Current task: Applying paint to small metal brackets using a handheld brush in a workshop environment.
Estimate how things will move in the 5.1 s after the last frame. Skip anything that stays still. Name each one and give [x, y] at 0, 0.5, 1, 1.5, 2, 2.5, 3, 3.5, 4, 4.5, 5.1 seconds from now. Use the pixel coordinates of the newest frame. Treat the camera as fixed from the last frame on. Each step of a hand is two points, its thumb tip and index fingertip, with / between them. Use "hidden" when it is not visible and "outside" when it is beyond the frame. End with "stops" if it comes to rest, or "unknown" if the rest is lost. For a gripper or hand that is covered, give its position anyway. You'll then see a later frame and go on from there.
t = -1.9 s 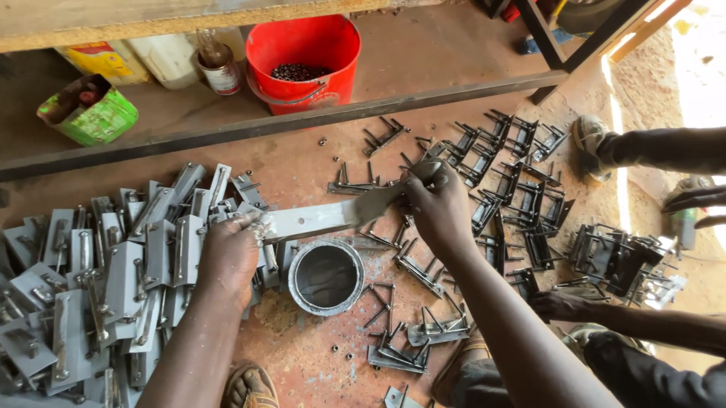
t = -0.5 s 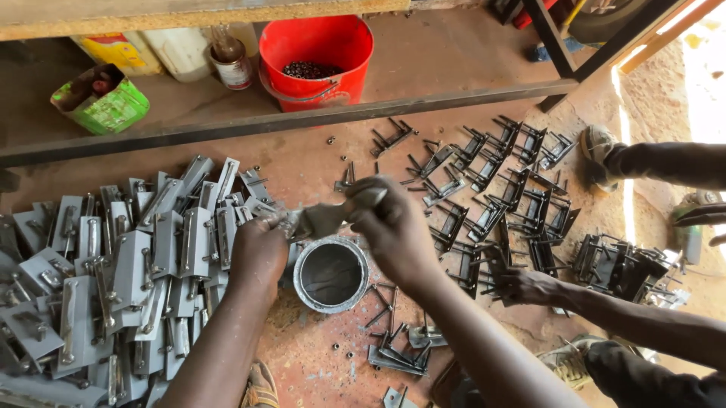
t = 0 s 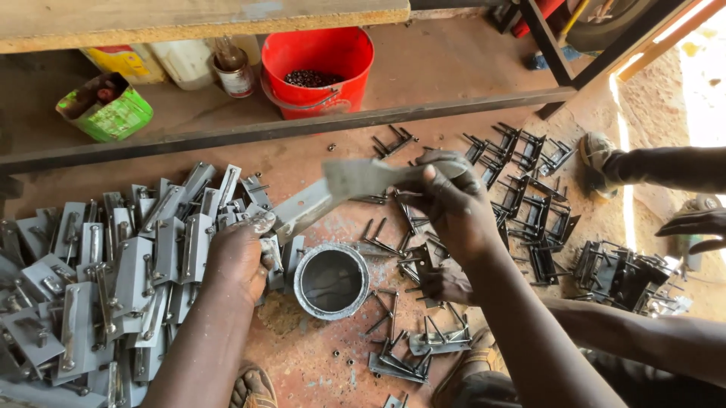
gray metal angle bracket: [302, 209] [320, 220] [288, 165] [305, 169] [358, 221] [310, 186] [342, 194] [332, 191] [325, 188] [328, 190] [286, 180]
paintbrush: [391, 176] [384, 177] [383, 180] [360, 181] [436, 171] [439, 167] [453, 137] [428, 166] [410, 188] [385, 194] [362, 247]
left hand: [273, 219]/[271, 222] [293, 232]/[291, 230] [277, 205]/[278, 208] [282, 200]/[284, 213] [321, 266]/[331, 252] [273, 236]/[286, 235] [309, 237]/[311, 233] [297, 245]/[302, 241] [303, 233]/[309, 235] [309, 241]/[314, 241] [265, 216]/[271, 220]
right hand: [425, 170]/[418, 166] [426, 170]/[417, 163] [437, 169]/[426, 164] [392, 198]/[386, 191] [474, 162]/[466, 158] [462, 162]/[456, 159] [475, 155]/[474, 144] [464, 169]/[453, 159] [450, 189]/[437, 181] [403, 223]/[392, 205] [388, 256]/[369, 246]

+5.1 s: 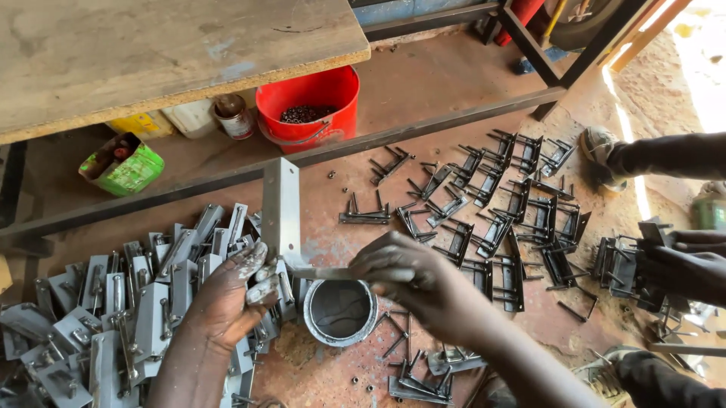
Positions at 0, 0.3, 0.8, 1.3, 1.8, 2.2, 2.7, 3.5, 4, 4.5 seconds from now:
gray metal angle bracket: [281, 215] [269, 210] [262, 215] [266, 212] [308, 220] [337, 226] [356, 242] [303, 222] [362, 243] [357, 254]
paintbrush: [346, 274] [375, 263] [338, 293] [348, 283] [403, 225] [397, 216] [428, 198] [361, 255] [393, 235] [432, 198]
left hand: [266, 252]/[271, 254] [248, 260]/[257, 249] [240, 252]/[245, 241] [243, 244]/[253, 237] [277, 250]/[290, 255] [307, 250]/[303, 266] [317, 285]/[330, 280] [290, 242]/[288, 261] [316, 276]/[321, 281] [324, 286]/[328, 285]
right hand: [371, 280]/[354, 272] [380, 266]/[377, 256] [343, 302]/[338, 295] [346, 290]/[343, 282] [441, 202]/[426, 200] [439, 183]/[424, 184] [475, 168]/[464, 169] [407, 230]/[396, 232] [428, 198]/[423, 199] [458, 176]/[455, 177]

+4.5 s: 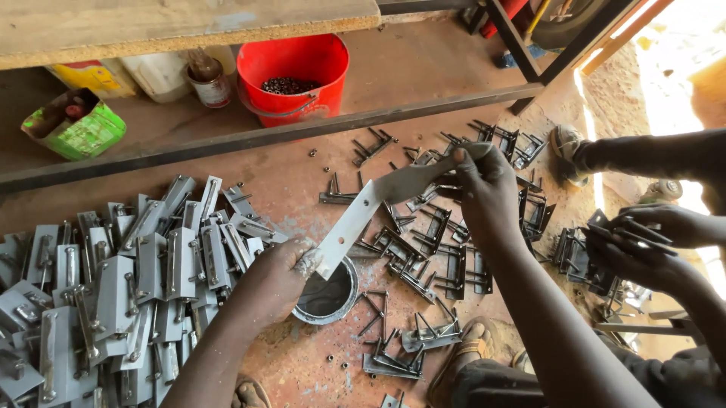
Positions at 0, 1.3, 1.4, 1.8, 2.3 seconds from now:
gray metal angle bracket: [347, 229] [319, 225] [324, 228] [328, 226] [301, 214]
paintbrush: [429, 175] [411, 324] [411, 324] [449, 267] [432, 252]
metal U-bolt: [374, 313] [368, 314] [367, 311] [389, 224] [362, 225]
left hand: [313, 259]/[315, 260] [284, 257]/[295, 244] [289, 258]/[299, 249] [288, 254]/[297, 247] [266, 231]/[271, 227]
right hand: [457, 153]/[452, 155] [375, 300]/[380, 299] [372, 301]/[376, 302] [410, 264]/[412, 256] [407, 217]/[402, 209]

